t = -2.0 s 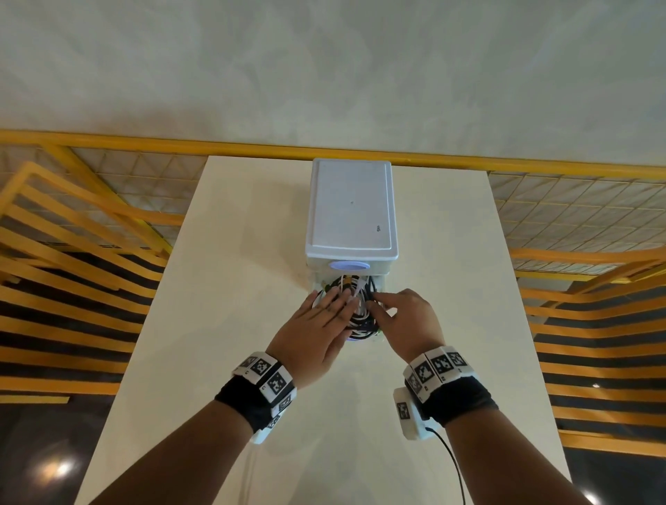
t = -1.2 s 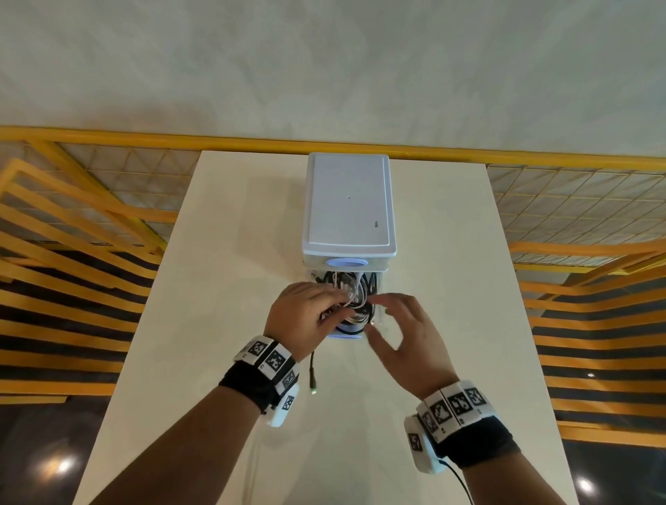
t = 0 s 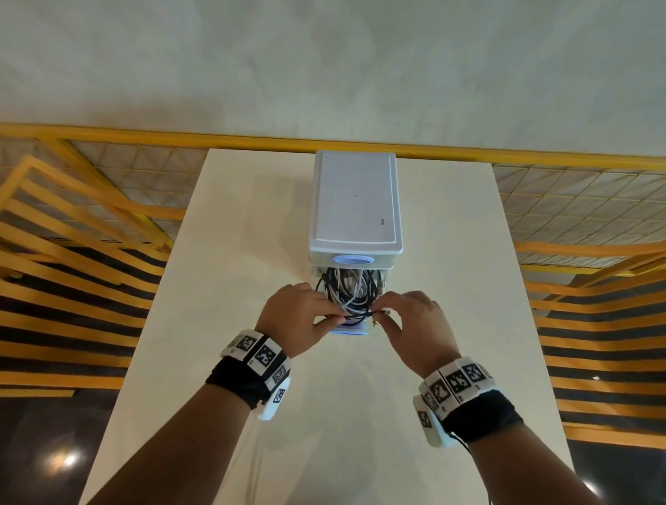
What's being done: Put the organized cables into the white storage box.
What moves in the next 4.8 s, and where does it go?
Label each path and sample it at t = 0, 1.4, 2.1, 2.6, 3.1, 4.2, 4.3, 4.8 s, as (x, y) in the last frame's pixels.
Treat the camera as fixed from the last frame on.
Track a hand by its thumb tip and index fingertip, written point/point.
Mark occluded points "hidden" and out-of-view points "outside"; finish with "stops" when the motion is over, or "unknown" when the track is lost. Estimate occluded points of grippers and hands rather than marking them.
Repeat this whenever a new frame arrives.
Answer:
coiled black and white cables: (352, 295) (352, 287) (351, 285) (341, 287) (336, 290) (370, 287) (372, 286) (364, 289)
left hand: (341, 318)/(344, 315) (343, 309)/(342, 308) (348, 299)/(344, 300) (344, 248)/(353, 217) (341, 250)/(351, 221) (372, 281)/(365, 288) (378, 284)/(370, 291) (365, 257)/(373, 257)
right hand: (378, 315)/(373, 311) (370, 308)/(367, 303) (364, 305)/(353, 281) (328, 310)/(341, 272) (340, 291)/(336, 280) (384, 302)/(388, 297) (384, 302)/(388, 297) (396, 300)/(400, 287)

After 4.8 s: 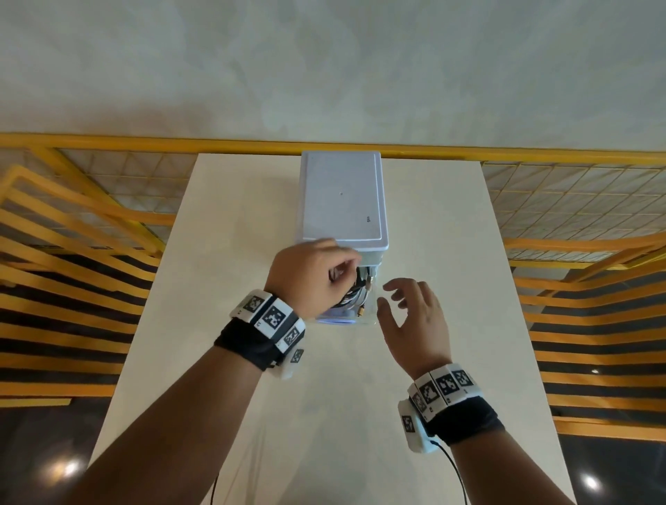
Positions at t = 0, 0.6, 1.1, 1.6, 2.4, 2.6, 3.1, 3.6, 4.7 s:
coiled black and white cables: (350, 291) (333, 286) (338, 288) (344, 280) (343, 274) (344, 273) (347, 273) (353, 274) hidden
clear plastic drawer with blue handle: (341, 300) (341, 300) (341, 300) (343, 291) (341, 282) (343, 282) (350, 280) (355, 282) (355, 277)
left hand: (350, 259)/(358, 259) (341, 231)/(349, 203) (347, 233)/(351, 202) stops
right hand: (383, 301)/(386, 287) (325, 312)/(344, 277) (356, 340)/(353, 350) (347, 310)/(332, 307) (370, 265)/(336, 291) (368, 266)/(337, 291) (349, 271)/(336, 291) (342, 273)/(333, 293) (330, 278)/(332, 287)

